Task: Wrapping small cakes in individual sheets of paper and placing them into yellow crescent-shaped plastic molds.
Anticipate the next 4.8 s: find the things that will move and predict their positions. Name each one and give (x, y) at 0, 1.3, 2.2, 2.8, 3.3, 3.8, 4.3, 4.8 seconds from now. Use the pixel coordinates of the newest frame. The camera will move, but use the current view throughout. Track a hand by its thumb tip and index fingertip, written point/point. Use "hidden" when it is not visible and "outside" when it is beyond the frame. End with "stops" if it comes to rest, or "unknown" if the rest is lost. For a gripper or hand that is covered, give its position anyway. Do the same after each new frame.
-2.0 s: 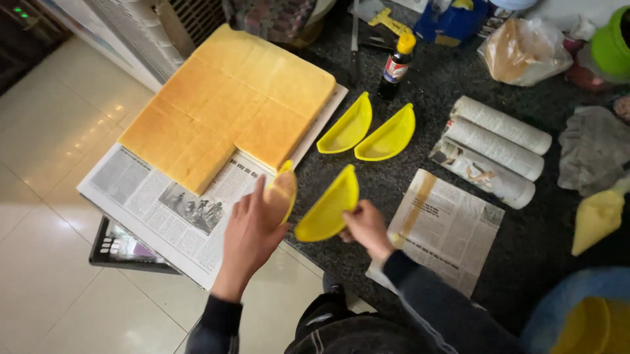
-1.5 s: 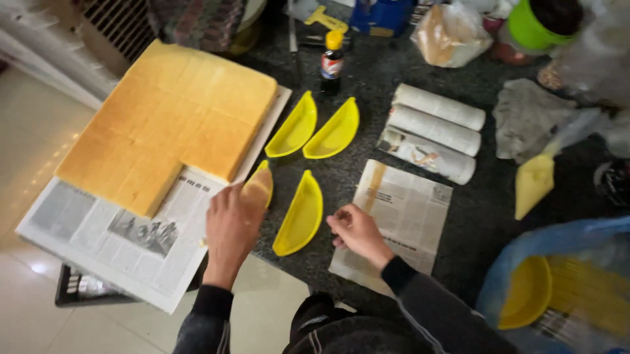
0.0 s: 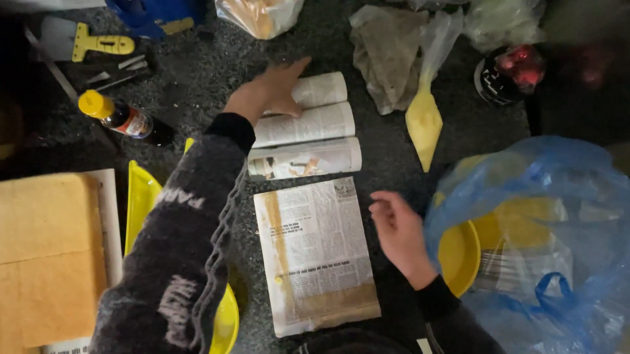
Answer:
yellow crescent mold: (225, 320) (225, 320) (204, 302) (202, 305) (201, 319) stops
newspaper cake wrapper: (307, 92) (294, 94) (294, 94) (294, 94) (294, 94) (294, 94) (294, 94) (298, 90)
left hand: (299, 111)/(310, 55) (298, 298)/(285, 281) (235, 319)/(189, 307) (246, 314)/(190, 303) (238, 332)/(210, 312) (290, 252)/(282, 227) (288, 115)/(287, 94) (299, 115)/(307, 66)
right hand: (375, 209)/(370, 199) (336, 247)/(328, 228) (212, 328)/(212, 295) (221, 316)/(235, 300) (279, 275)/(266, 292) (396, 94)/(398, 101) (400, 89)/(405, 85) (373, 167)/(377, 150)

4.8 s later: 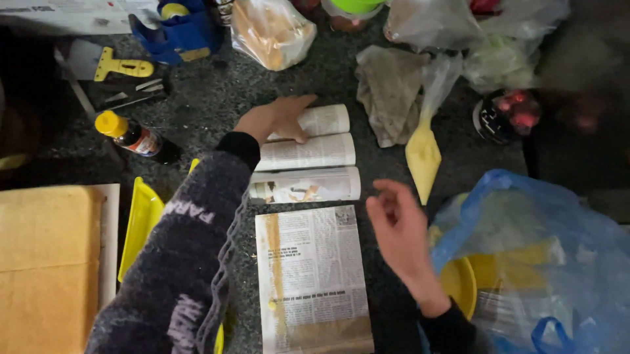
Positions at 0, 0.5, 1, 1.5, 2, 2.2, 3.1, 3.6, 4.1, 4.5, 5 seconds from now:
newspaper cake wrapper: (303, 122) (293, 192) (313, 253) (312, 250) (311, 250) (311, 263) (314, 266) (316, 215) (315, 311) (315, 297) (315, 297)
left hand: (302, 145)/(313, 100) (303, 205)/(327, 165) (315, 251)/(338, 234) (312, 250)/(337, 230) (315, 257)/(336, 231) (321, 275)/(329, 251) (324, 266)/(315, 242) (307, 200)/(305, 203) outside outside (316, 336)/(309, 335)
right hand: (372, 200)/(377, 185) (369, 258)/(364, 249) (335, 301)/(330, 285) (335, 298)/(331, 281) (335, 295)/(332, 279) (328, 290)/(327, 269) (312, 310)/(314, 285) (308, 267)/(311, 245) (387, 274)/(378, 269) (353, 313)/(348, 305) (335, 329)/(333, 320)

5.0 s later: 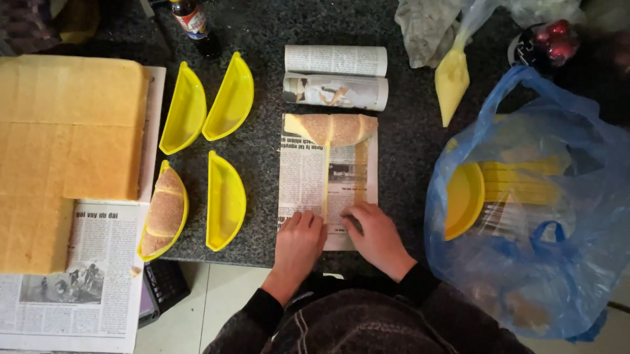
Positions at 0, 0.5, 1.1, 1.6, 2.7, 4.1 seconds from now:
small rolled cake: (331, 129) (331, 129) (336, 129) (326, 131) (333, 141) (275, 108)
left hand: (324, 229)/(318, 226) (321, 213)/(320, 214) (333, 97)/(333, 97) (309, 111)/(312, 107) (319, 168)/(338, 109) (280, 143)/(260, 57)
right hand: (342, 221)/(341, 216) (344, 216)/(342, 214) (351, 140)/(354, 122) (342, 147)/(342, 115) (338, 156)/(344, 123) (340, 193)/(342, 179)

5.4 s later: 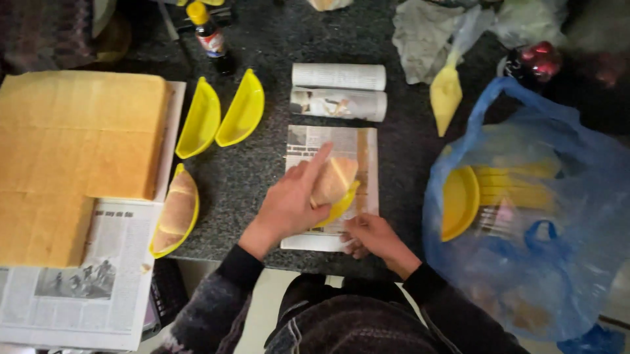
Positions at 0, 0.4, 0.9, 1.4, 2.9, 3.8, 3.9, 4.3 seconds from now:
yellow crescent mold: (338, 207) (313, 208) (320, 213) (319, 214) (315, 216) (302, 210) stops
small rolled cake: (333, 181) (340, 199) (320, 204) (317, 204) (314, 206) stops
left hand: (328, 211)/(326, 145) (331, 222)/(347, 174) (286, 219)/(277, 162) (287, 216)/(307, 180) (307, 238)/(279, 183) (344, 221)/(350, 183) (342, 215)/(346, 185) (343, 215)/(344, 194)
right hand: (345, 223)/(347, 227) (381, 195)/(379, 196) (348, 206)/(348, 172) (339, 220)/(330, 183) (332, 219)/(327, 188) (352, 185)/(352, 185) (350, 187)/(351, 190) (351, 190)/(352, 193)

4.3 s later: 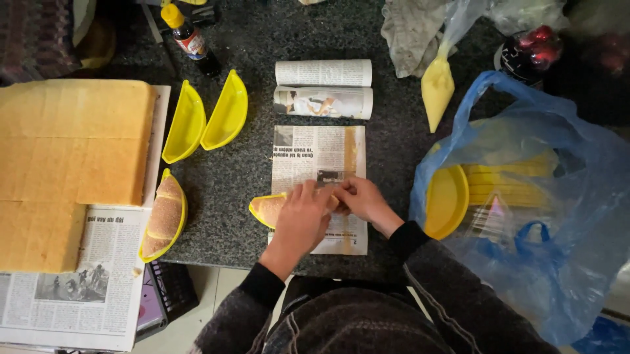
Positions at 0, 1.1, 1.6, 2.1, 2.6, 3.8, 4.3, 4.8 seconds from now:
left hand: (326, 216)/(326, 195) (327, 202)/(326, 206) (326, 206)/(327, 204) (270, 230)/(257, 210) (268, 225)/(259, 213) (272, 210)/(279, 199) (266, 209)/(276, 202) (259, 222)/(260, 208)
right hand: (336, 189)/(338, 192) (339, 189)/(339, 191) (335, 189)/(336, 185) (317, 224)/(313, 194) (314, 222)/(311, 197) (292, 234)/(292, 187) (297, 251)/(294, 197) (302, 244)/(299, 194)

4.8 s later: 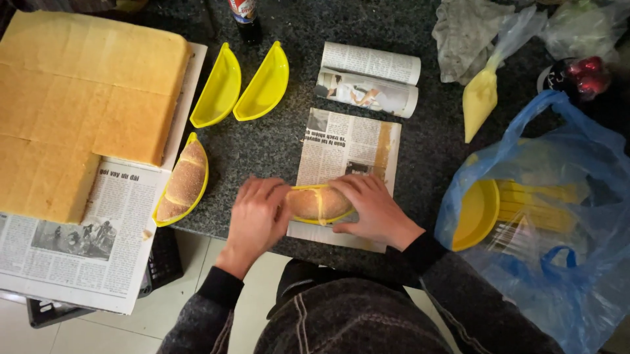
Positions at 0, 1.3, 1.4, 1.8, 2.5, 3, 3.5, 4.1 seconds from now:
yellow crescent mold: (320, 211) (321, 209) (321, 209) (321, 208) (319, 200) (238, 177) (214, 184) (214, 184)
small rolled cake: (320, 203) (320, 202) (320, 202) (321, 201) (325, 195) (240, 169) (217, 183) (217, 183)
gray wiping cloth: (467, 36) (467, 36) (467, 36) (467, 36) (467, 36) (467, 36) (467, 36) (477, 21)
left hand: (288, 206)/(290, 192) (312, 226)/(308, 183) (313, 226)/(308, 182) (308, 229)/(311, 181) (318, 225)/(329, 172) (256, 198)/(218, 163) (273, 141)/(290, 117) (470, 47)/(485, 14)
right hand: (328, 235)/(330, 184) (325, 222)/(331, 173) (324, 223)/(332, 173) (322, 222)/(329, 172) (385, 180)/(396, 161) (366, 175)/(367, 167) (405, 152)/(395, 145) (468, 53)/(477, 32)

